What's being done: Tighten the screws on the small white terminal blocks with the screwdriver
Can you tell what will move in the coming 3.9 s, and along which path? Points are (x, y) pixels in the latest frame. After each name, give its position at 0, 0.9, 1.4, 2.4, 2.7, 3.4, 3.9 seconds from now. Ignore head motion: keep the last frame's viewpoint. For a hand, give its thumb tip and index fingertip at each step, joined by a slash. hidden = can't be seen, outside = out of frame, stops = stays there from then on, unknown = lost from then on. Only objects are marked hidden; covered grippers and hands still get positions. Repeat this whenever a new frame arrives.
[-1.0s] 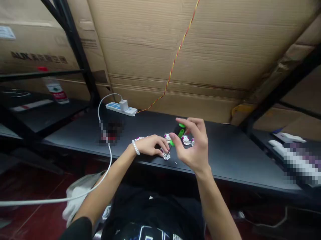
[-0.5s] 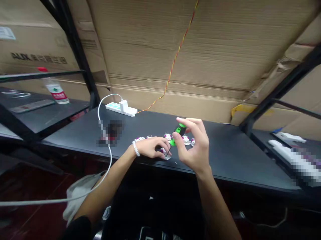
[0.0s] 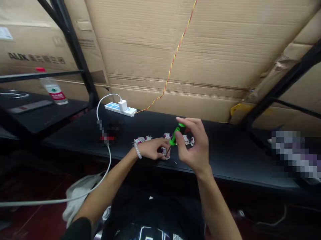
right hand: (179, 133)/(176, 119) (180, 132)/(173, 120) (172, 132)/(175, 122) (176, 131)/(176, 120) (181, 131)/(176, 118) (180, 130)/(176, 119) (176, 133)/(174, 117)

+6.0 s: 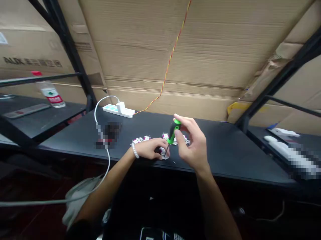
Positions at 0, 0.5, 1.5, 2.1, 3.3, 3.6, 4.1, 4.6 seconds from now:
green and black screwdriver: (172, 135) (171, 135) (187, 134) (193, 138) stops
left hand: (163, 160)/(168, 158) (163, 159)/(166, 158) (166, 158)/(164, 159) (162, 155)/(163, 158) (165, 154)/(166, 160) (165, 153)/(165, 158) (167, 151)/(167, 155) (166, 150)/(168, 152)
right hand: (177, 132)/(172, 116) (177, 132)/(172, 116) (193, 132)/(195, 115) (199, 137)/(202, 120) (195, 137)/(197, 122) (195, 137)/(197, 122) (196, 137)/(199, 121) (199, 137)/(201, 121)

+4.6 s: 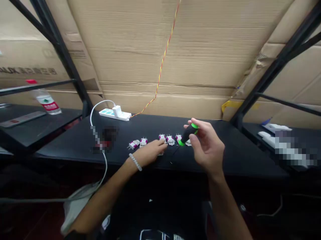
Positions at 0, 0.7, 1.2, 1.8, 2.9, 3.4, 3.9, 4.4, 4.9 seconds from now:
green and black screwdriver: (185, 137) (200, 134) (201, 136) (200, 135) (187, 136) (188, 133) (175, 137) (182, 135) (188, 135)
white and purple terminal block: (143, 141) (143, 141) (143, 141) (143, 141) (143, 141) (146, 146) (154, 155) stops
left hand: (163, 151)/(165, 153) (158, 158)/(165, 153) (156, 157)/(171, 161) (165, 160)/(171, 164) (170, 151)/(174, 144) (148, 155)/(152, 145) (158, 163)/(160, 151) (158, 161)/(162, 152) (160, 161)/(167, 154)
right hand: (191, 136)/(191, 121) (205, 132)/(210, 116) (203, 133)/(207, 116) (202, 133)/(205, 117) (189, 132)/(191, 120) (193, 132)/(202, 120) (178, 136)/(183, 123) (185, 133)/(192, 121) (188, 131)/(193, 120)

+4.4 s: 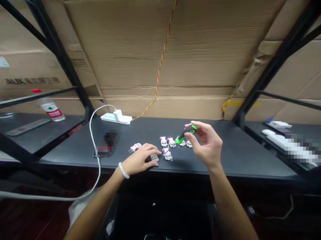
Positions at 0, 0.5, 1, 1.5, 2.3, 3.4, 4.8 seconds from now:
green and black screwdriver: (182, 137) (188, 136) (187, 137) (193, 135) (173, 141) (169, 144) (161, 139)
left hand: (159, 164)/(163, 155) (161, 164)/(168, 156) (165, 166)/(172, 157) (166, 166)/(176, 156) (160, 166)/(166, 156) (159, 167)/(165, 156) (160, 166)/(164, 158)
right hand: (185, 135)/(191, 123) (188, 133)/(192, 122) (187, 134)/(192, 123) (196, 132)/(202, 121) (174, 137)/(176, 127) (169, 142)/(171, 127) (159, 134)/(158, 121)

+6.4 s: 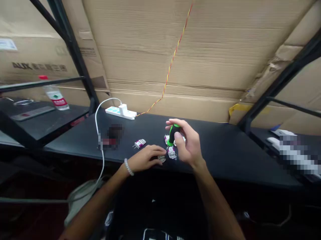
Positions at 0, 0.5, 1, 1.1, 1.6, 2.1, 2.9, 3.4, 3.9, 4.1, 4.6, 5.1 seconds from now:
right hand: (170, 134)/(167, 122) (167, 133)/(169, 121) (173, 130)/(170, 116) (176, 130)/(169, 116) (169, 131)/(169, 120) (173, 131)/(167, 117) (174, 130)/(169, 119) (169, 131)/(170, 118) (175, 131)/(172, 114) (169, 132)/(171, 118) (174, 131)/(175, 111) (173, 132)/(177, 113)

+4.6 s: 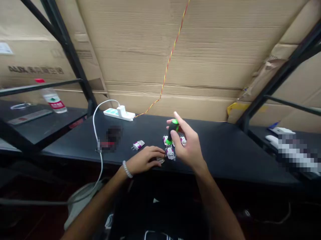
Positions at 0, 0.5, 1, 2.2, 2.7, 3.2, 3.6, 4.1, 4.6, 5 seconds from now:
green and black screwdriver: (171, 135) (173, 137) (182, 133) (194, 141) (196, 141) (182, 141) (169, 142) (162, 143) stops
left hand: (163, 165)/(166, 159) (163, 165)/(166, 159) (162, 162)/(166, 160) (161, 156)/(160, 162) (168, 153)/(166, 155) (156, 162)/(162, 156) (157, 160)/(161, 157) (158, 160)/(160, 159) stops
right hand: (172, 132)/(172, 112) (171, 133)/(174, 114) (180, 131)/(186, 112) (193, 137)/(199, 118) (194, 137)/(201, 118) (180, 139)/(189, 120) (168, 140)/(174, 121) (159, 144)/(162, 124) (163, 144)/(159, 128) (161, 144)/(155, 126)

